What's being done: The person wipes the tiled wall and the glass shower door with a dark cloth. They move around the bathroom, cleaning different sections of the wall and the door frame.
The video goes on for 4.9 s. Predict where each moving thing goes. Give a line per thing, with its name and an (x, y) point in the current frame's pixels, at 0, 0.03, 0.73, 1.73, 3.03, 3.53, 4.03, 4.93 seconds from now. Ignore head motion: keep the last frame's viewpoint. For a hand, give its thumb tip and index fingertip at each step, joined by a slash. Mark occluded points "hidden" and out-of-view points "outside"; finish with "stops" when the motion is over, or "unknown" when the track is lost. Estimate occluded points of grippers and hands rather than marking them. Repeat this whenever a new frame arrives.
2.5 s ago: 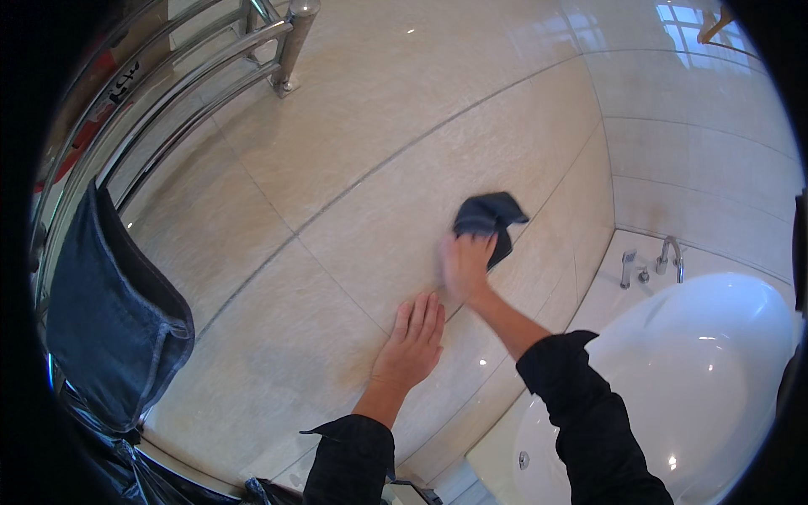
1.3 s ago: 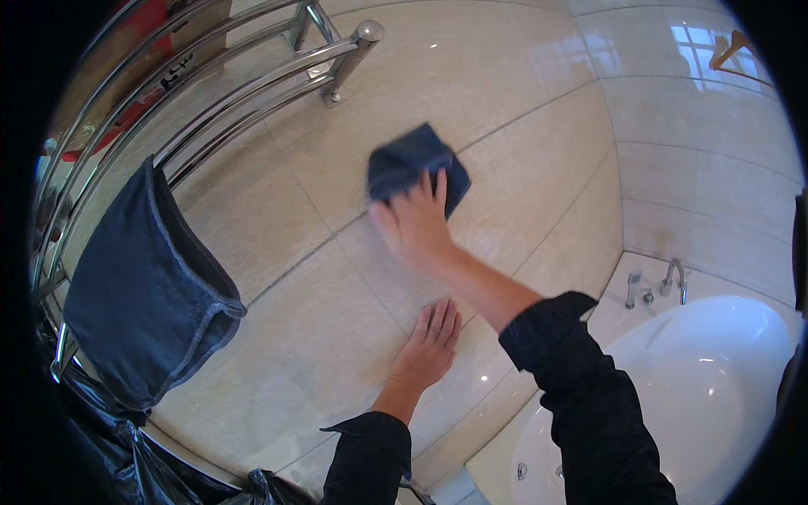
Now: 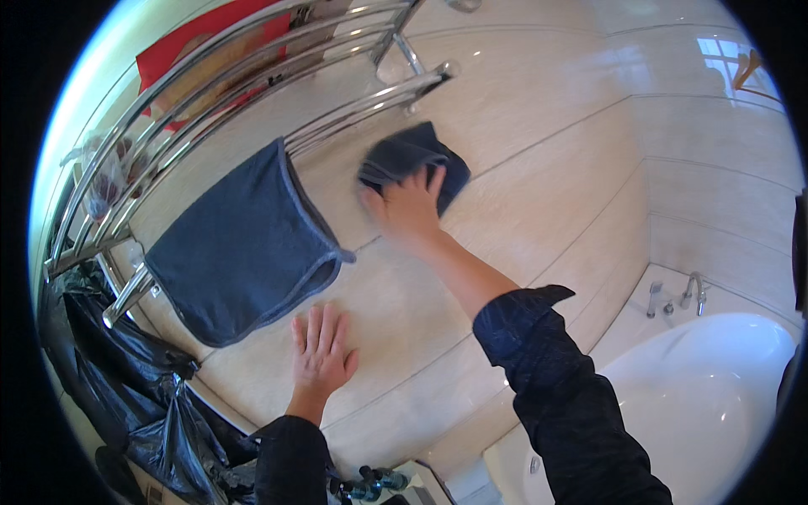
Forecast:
dark blue cleaning cloth: (414, 165) (403, 166) (478, 205) (436, 312) (485, 354) (552, 358) (508, 365) (554, 377)
left hand: (352, 353)/(343, 316) (352, 354)/(342, 317) (349, 350)/(340, 314) (343, 348)/(333, 313) (450, 382)/(458, 361) (451, 385)/(462, 360) (447, 385)/(458, 361) (444, 389)/(452, 365)
right hand: (369, 201)/(389, 183) (352, 202)/(373, 182) (428, 217)/(447, 209) (399, 341)/(405, 314) (455, 378)/(457, 358) (541, 350)/(537, 351) (484, 375)/(494, 364) (543, 375)/(551, 374)

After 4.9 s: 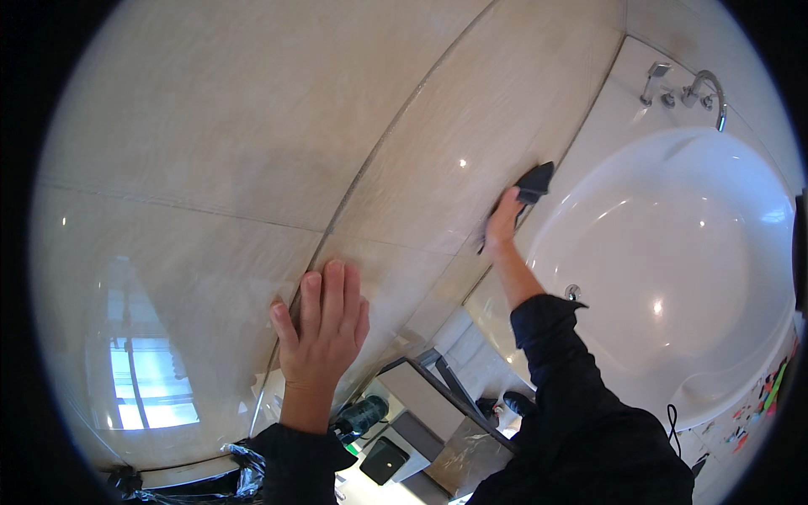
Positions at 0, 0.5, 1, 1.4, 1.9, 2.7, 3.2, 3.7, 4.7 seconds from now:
dark blue cleaning cloth: (529, 189) (484, 268) (520, 193) (422, 236) (348, 244) (284, 244) hidden hidden hidden
left hand: (358, 302)/(347, 266) (360, 303)/(348, 265) (365, 293)/(359, 256) (361, 303)/(355, 266) (261, 351)/(227, 329) (257, 344)/(222, 323) (257, 346)/(218, 325) (256, 347)/(219, 327) (251, 355)/(210, 338)
right hand: (512, 190)/(523, 182) (485, 247)/(466, 251) (492, 193)/(499, 189) (382, 264)/(387, 231) (335, 318)/(323, 275) (300, 303)/(289, 263) unknown

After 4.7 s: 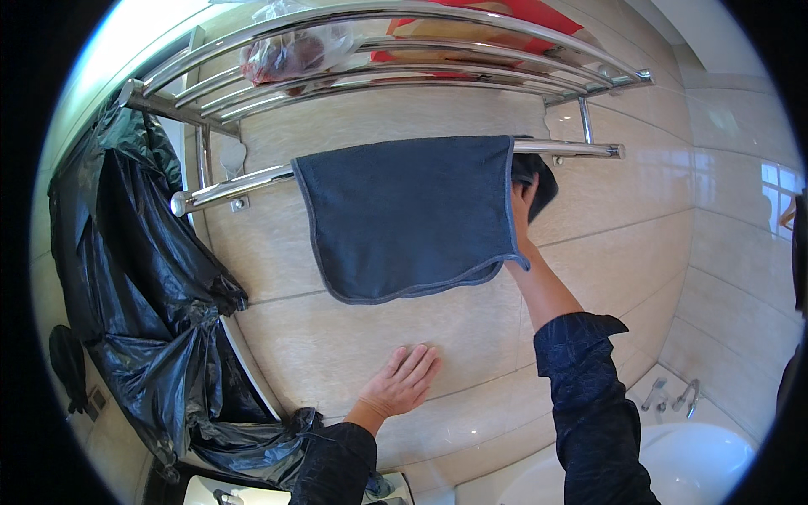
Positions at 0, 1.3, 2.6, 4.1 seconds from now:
dark blue cleaning cloth: (533, 181) (343, 252) (430, 292) (449, 399)
left hand: (428, 385)/(435, 360) (336, 349)/(326, 310) (334, 349)/(325, 311) (315, 342)/(307, 307)
right hand: (472, 195)/(486, 172) (354, 284)/(356, 257) (408, 305)/(410, 275) (430, 421)/(432, 398)

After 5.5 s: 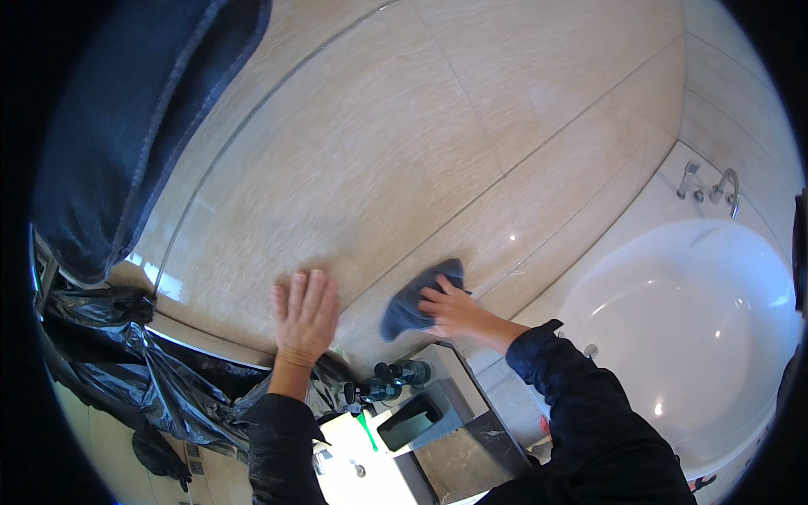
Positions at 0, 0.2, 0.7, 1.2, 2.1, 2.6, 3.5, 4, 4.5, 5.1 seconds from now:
dark blue cleaning cloth: (418, 300) (477, 259) (396, 313) (447, 223) (462, 322) (459, 330) (474, 350) (508, 317) (475, 311) (478, 259)
left hand: (331, 303)/(329, 278) (346, 301)/(345, 277) (336, 306)/(338, 281) (337, 305)/(337, 281) (334, 306)/(332, 280) (332, 306)/(327, 280) (327, 319)/(314, 289) (329, 316)/(316, 287) (332, 311)/(324, 285) (342, 303)/(342, 279)
right hand: (425, 331)/(417, 312) (465, 287)/(465, 263) (404, 342)/(392, 324) (404, 266)/(404, 233) (489, 287)/(461, 288) (495, 298)/(462, 296) (505, 326)/(475, 324) (531, 295)/(508, 295) (467, 304)/(466, 309) (447, 301)/(463, 269)

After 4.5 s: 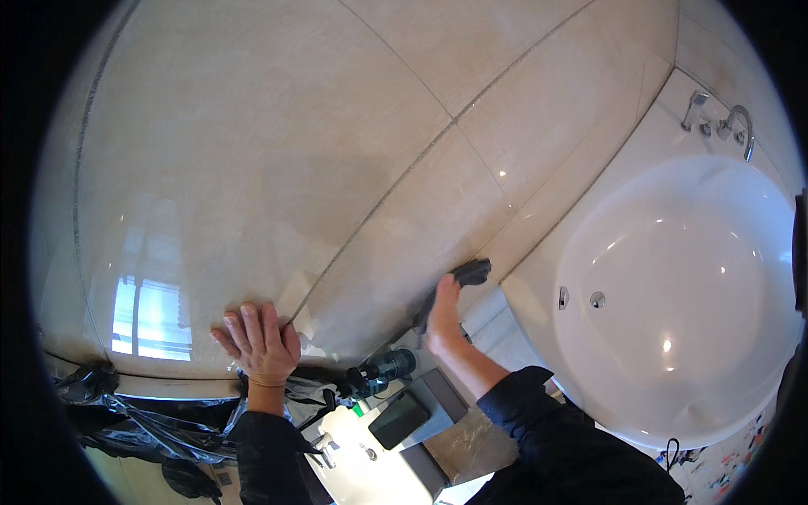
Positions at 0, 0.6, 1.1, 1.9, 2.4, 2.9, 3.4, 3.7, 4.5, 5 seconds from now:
dark blue cleaning cloth: (460, 279) (446, 230) (453, 243) (286, 123) (270, 70) (161, 227) (55, 187) (157, 282) (293, 277) (328, 302)
left hand: (284, 323)/(263, 300) (293, 312)/(283, 287) (295, 313)/(289, 285) (306, 309)/(298, 281) (309, 308)/(298, 277) (312, 302)/(300, 270) (313, 301)/(299, 268) (328, 300)/(308, 269) (366, 444)/(348, 427) (390, 486)/(378, 478)
right hand: (448, 275)/(449, 276) (414, 288)/(430, 243) (430, 285)/(423, 257) (278, 212)/(274, 181) (267, 154)/(255, 112) (197, 268)/(162, 246) (91, 242)/(72, 197) (191, 319)/(162, 296) (314, 312)/(284, 295) (354, 325)/(329, 320)

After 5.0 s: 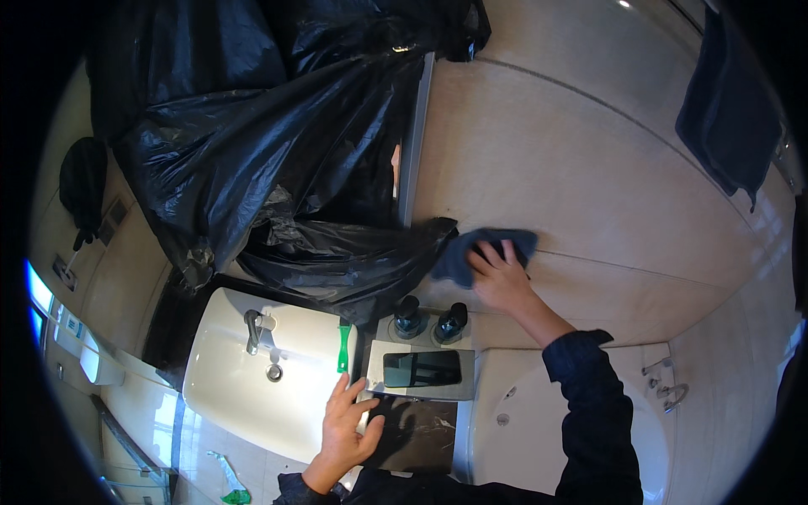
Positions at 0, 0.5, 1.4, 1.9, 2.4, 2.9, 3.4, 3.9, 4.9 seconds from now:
dark blue cleaning cloth: (481, 252) (501, 285) (458, 291) (506, 298) (579, 117) (526, 209) outside (631, 193) outside
left hand: (377, 419)/(375, 404) (382, 421)/(378, 408) (405, 433)/(403, 421) (406, 435)/(404, 423) (409, 429)/(406, 415) (405, 431)/(402, 419) (377, 430)/(374, 419) (354, 438)/(353, 426) (396, 494)/(398, 484)
right hand: (475, 281)/(463, 261) (507, 304)/(486, 293) (459, 309)/(442, 293) (512, 313)/(499, 304) (532, 143)/(551, 108) (519, 237)/(516, 213) (519, 19)/outside (612, 191)/(626, 191) outside/(484, 504)

